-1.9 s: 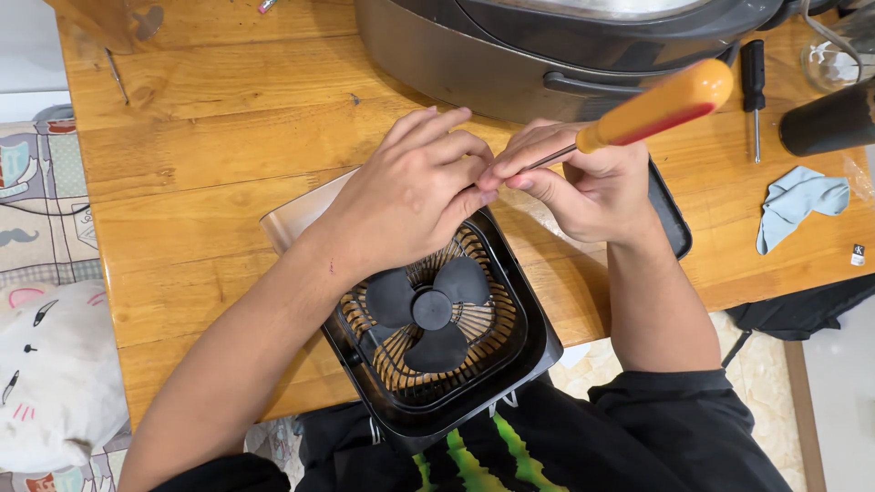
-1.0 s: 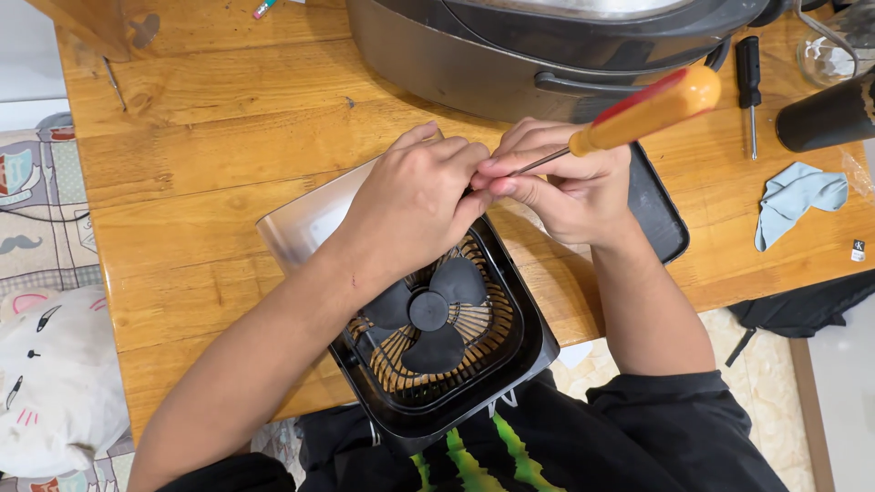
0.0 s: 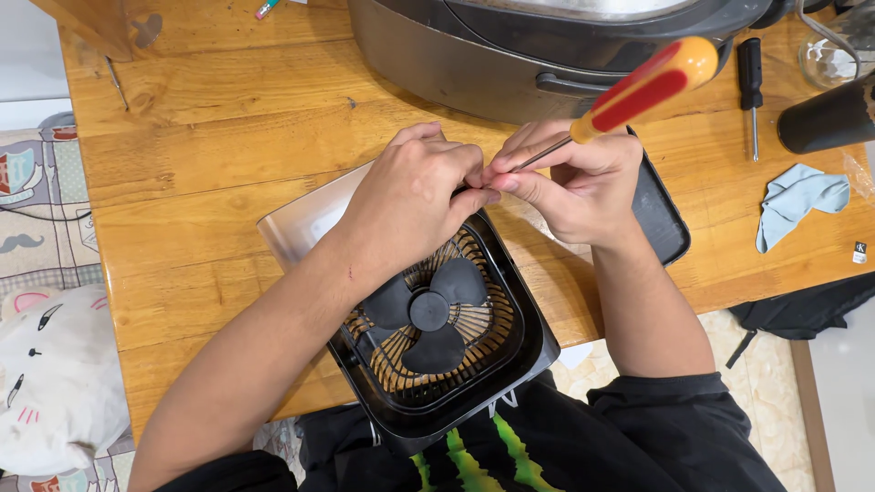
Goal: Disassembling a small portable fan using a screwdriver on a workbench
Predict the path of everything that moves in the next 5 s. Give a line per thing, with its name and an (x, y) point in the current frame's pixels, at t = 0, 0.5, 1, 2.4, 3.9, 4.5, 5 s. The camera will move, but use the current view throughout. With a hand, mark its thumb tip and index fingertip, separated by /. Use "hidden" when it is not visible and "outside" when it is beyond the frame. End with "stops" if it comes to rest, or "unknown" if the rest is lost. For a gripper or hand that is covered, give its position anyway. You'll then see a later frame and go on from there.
long yellow and red screwdriver: (585, 128) (571, 139) (575, 130) (568, 128) (574, 105) (565, 124) (573, 114)
right hand: (495, 181)/(503, 172) (496, 178)/(485, 178) (484, 181)/(501, 173) (480, 188)/(504, 164) (493, 168)/(510, 153) (494, 173)/(513, 166) (492, 171)/(526, 161)

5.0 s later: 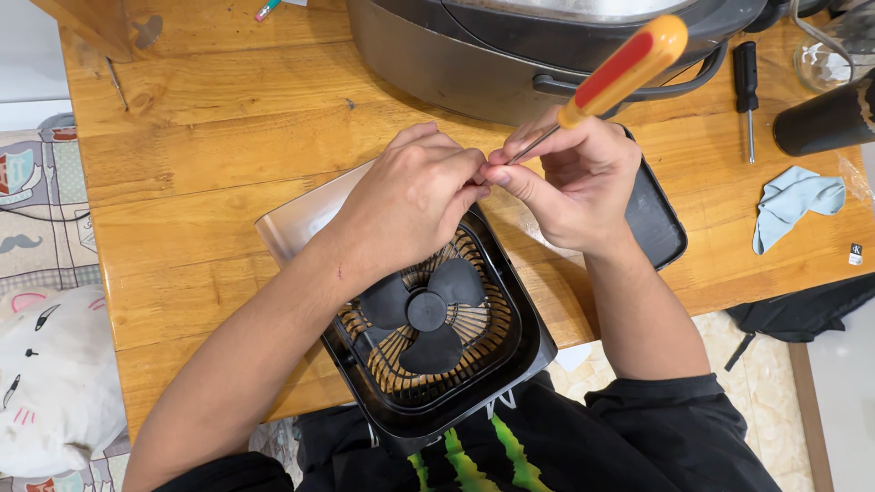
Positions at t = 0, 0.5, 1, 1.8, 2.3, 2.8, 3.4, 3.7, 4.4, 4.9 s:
small black fan with translucent tank: (413, 298) (412, 297) (402, 288) (373, 260) (371, 259) (371, 260) (370, 260) (372, 260) (371, 259) (326, 237)
long yellow and red screwdriver: (570, 115) (579, 102) (654, 59) (625, 92) (581, 110) (526, 141) (531, 129) (536, 131) (688, 87) (645, 92)
left hand: (487, 187)/(473, 188) (497, 221)/(479, 190) (439, 209)/(463, 185) (473, 195)/(459, 186) (471, 195)/(463, 186) (473, 194)/(466, 184) (468, 187)/(451, 193) (464, 192)/(458, 194) (441, 227)/(476, 219) (388, 181)/(430, 187)
right hand: (490, 171)/(524, 161) (495, 166)/(532, 150) (568, 123)/(592, 103) (518, 159)/(528, 137) (493, 170)/(510, 147) (472, 182)/(486, 170) (468, 178)/(491, 165) (471, 177)/(488, 159) (568, 191)/(571, 172) (539, 182)/(542, 164)

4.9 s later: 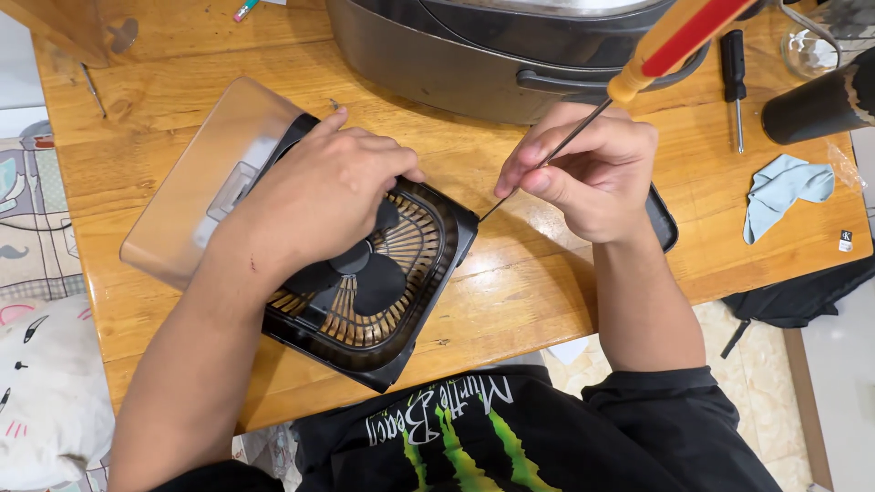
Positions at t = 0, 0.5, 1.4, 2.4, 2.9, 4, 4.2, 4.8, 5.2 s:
long yellow and red screwdriver: (625, 86) (594, 127) (563, 151) (565, 159) (568, 160) (569, 156) (566, 162) (570, 168) (569, 158)
left hand: (374, 182)/(416, 187) (485, 235)/(487, 209) (487, 208)/(466, 207) (489, 210)/(477, 204) (470, 213)/(480, 211) (488, 213)/(474, 203) (483, 210)/(472, 211) (460, 220)/(484, 205) (460, 216)/(485, 195)
right hand: (523, 180)/(525, 161) (505, 192)/(506, 178) (483, 206)/(497, 185) (491, 204)/(504, 184) (489, 209)/(508, 183) (489, 202)/(503, 181) (487, 204)/(500, 181) (495, 211)/(503, 183) (494, 194)/(507, 169)

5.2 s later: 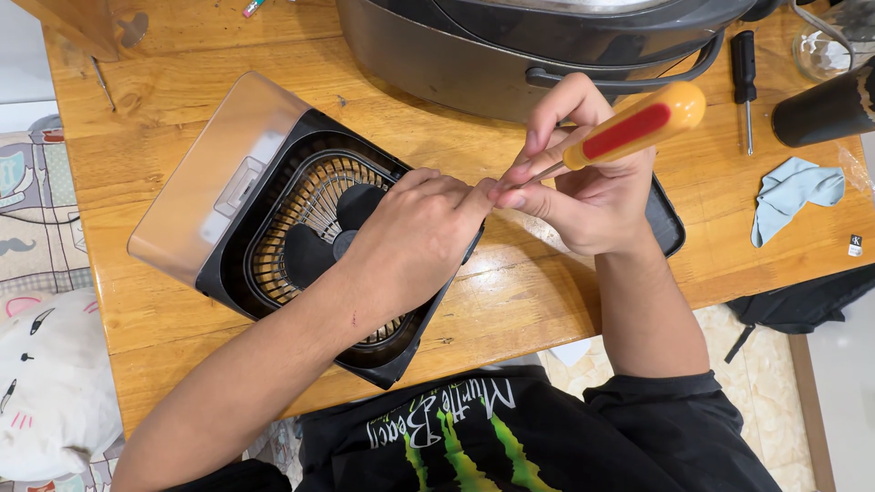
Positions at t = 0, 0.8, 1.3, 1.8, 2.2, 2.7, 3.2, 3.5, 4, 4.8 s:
left hand: (466, 215)/(492, 194) (497, 210)/(483, 209) (477, 210)/(481, 219) (461, 220)/(491, 204) (459, 222)/(490, 196) (498, 213)/(484, 202) (478, 219)/(492, 203) (472, 219)/(491, 203) (461, 222)/(489, 191) (495, 211)/(484, 211)

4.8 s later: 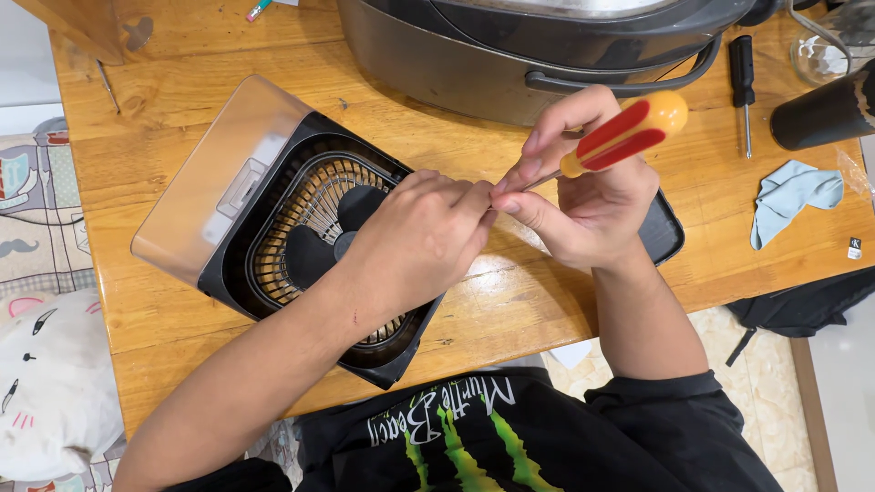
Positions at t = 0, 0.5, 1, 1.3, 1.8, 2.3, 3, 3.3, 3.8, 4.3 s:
left hand: (494, 211)/(484, 212) (479, 218)/(489, 214) (467, 223)/(489, 209) (464, 223)/(489, 207) (471, 221)/(491, 210) (483, 207)/(485, 209) (460, 228)/(486, 209) (462, 227)/(485, 209) (475, 217)/(479, 215) (476, 216)/(474, 217)
right hand: (498, 197)/(517, 177) (520, 195)/(514, 170) stops

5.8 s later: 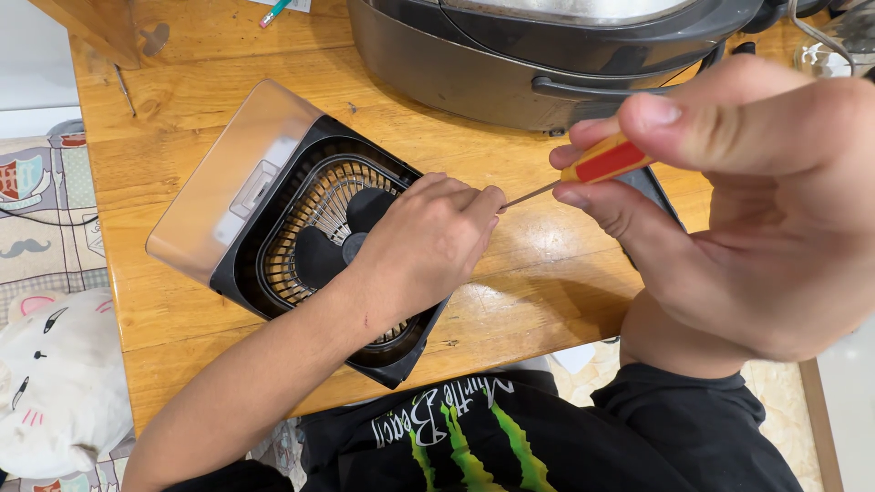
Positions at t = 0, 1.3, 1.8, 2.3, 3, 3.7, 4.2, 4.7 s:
small black fan with translucent tank: (327, 239) (436, 294) (450, 268) (444, 274) (454, 280) stops
long yellow and red screwdriver: (573, 174) hidden (820, 88) (594, 68) (565, 82) (575, 81) (570, 84) (567, 78)
left hand: (488, 218)/(484, 220) (496, 439)/(482, 448) (440, 455)/(426, 455) (439, 192)/(436, 157) (420, 207)/(474, 169) (414, 212)/(470, 174) stops

